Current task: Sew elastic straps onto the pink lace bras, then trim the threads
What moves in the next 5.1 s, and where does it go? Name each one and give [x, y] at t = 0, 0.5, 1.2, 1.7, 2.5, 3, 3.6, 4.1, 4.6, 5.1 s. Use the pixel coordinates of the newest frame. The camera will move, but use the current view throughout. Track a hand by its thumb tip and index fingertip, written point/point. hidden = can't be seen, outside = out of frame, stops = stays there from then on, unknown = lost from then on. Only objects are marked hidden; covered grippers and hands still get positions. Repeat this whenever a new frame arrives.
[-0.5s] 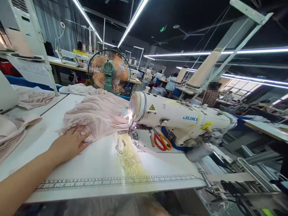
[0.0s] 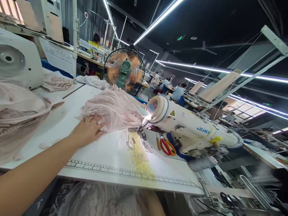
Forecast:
pink lace bra: [103, 117] [98, 116] [116, 104] stops
pink lace bra: hidden outside outside [103, 140] [103, 129] [110, 125] [109, 120] [106, 119] [106, 123] [106, 121]
left hand: [102, 131]/[104, 123] [100, 130]/[103, 123] outside [93, 137]/[88, 118] unknown
right hand: [139, 199]/[135, 188] [144, 214]/[139, 202] outside [144, 147]/[139, 144] [135, 144]/[133, 143] [134, 144]/[132, 142] [135, 154]/[133, 152] [138, 158]/[139, 156] [147, 157]/[152, 158] [150, 169]/[153, 162]

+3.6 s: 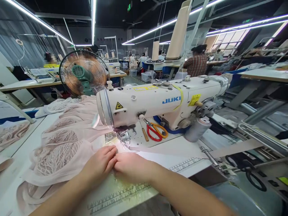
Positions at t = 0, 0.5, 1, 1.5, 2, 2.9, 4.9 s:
pink lace bra: [61, 157] [60, 157] [61, 162] [61, 159] [62, 155] [62, 158] [52, 213]
left hand: [114, 156]/[120, 150] [118, 148]/[120, 145] [118, 150]/[119, 144] [120, 157]/[121, 146] [116, 154]/[118, 157] [103, 159]/[117, 152] [40, 149]/[48, 151]
right hand: [116, 171]/[114, 169] [120, 175]/[121, 171] [127, 169]/[135, 166] [133, 183]/[135, 172] [128, 178]/[129, 170] [127, 183]/[125, 171] outside

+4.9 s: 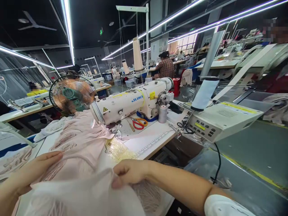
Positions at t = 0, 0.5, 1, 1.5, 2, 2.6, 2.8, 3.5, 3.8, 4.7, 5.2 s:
pink lace bra: [79, 183] [86, 176] [76, 173] [75, 168] [75, 166] [76, 162] [75, 161] [74, 162] [74, 161] [70, 151] [70, 152]
left hand: [59, 153]/[63, 156] [93, 145]/[98, 141] [108, 132]/[105, 134] [110, 147]/[114, 143] [111, 143]/[113, 140] [111, 142]/[113, 139] [110, 140]/[112, 137] [110, 153]/[117, 147] [108, 150]/[115, 145] [83, 166]/[81, 158] [83, 165]/[84, 158]
right hand: [108, 188]/[109, 189] [121, 159]/[120, 161] [111, 169]/[105, 158] [113, 160]/[112, 153] [117, 154]/[118, 154] [118, 153]/[120, 152] [119, 152]/[121, 151] [121, 151]/[122, 148] [122, 152]/[121, 148] [121, 153]/[120, 154] [149, 186]/[144, 176]

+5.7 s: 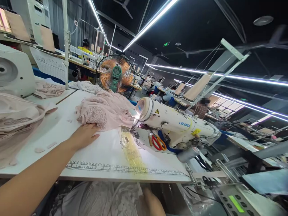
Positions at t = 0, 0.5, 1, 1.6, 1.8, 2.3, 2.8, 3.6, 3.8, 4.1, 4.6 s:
pink lace bra: [94, 114] [91, 106] stops
pink lace bra: [119, 199] [128, 195] [146, 188] [91, 137] [90, 134] [92, 132] [93, 128] [101, 124] [102, 124] [102, 124] [96, 125]
pink elastic strap: [166, 163] [166, 163] [166, 163] [166, 163] [166, 163] [171, 161] [171, 158] [172, 154] [173, 154] stops
left hand: [98, 134]/[100, 129] [99, 147]/[99, 140] [126, 196]/[127, 178] [78, 117]/[75, 114] [119, 138]/[123, 138] [131, 142]/[132, 139] [130, 137]/[131, 135] [127, 140]/[129, 141] [128, 138]/[129, 139] [129, 138]/[130, 138] [130, 135]/[129, 132]

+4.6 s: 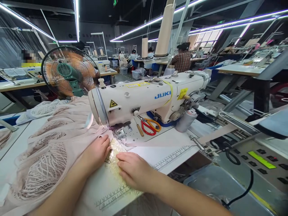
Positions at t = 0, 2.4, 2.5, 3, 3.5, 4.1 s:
pink lace bra: [50, 171] [54, 188] [49, 192] [45, 192] [50, 183] [54, 178]
pink elastic strap: [162, 143] [162, 143] [168, 147] [167, 147] [166, 146] [167, 143]
left hand: [110, 145]/[111, 140] [108, 143]/[111, 141] [110, 151]/[114, 146] [112, 147]/[114, 141] [112, 145]/[113, 139] [108, 157]/[116, 151]
right hand: [121, 172]/[118, 168] [110, 175]/[105, 157] [111, 175]/[109, 159] [120, 172]/[116, 162] [120, 169]/[117, 161] [121, 171]/[116, 156]

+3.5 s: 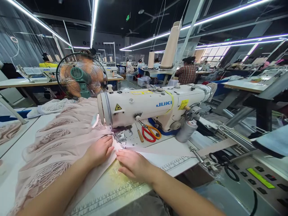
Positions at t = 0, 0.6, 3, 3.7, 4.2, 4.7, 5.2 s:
pink lace bra: [54, 173] [56, 170] [56, 135] stops
pink lace bra: hidden hidden hidden [51, 184] [51, 180] [53, 167] [51, 161]
pink elastic strap: [164, 152] [165, 149] [167, 159] [167, 159] [167, 159] [164, 153] [162, 152]
left hand: [112, 146]/[113, 140] [107, 157]/[115, 152] unknown

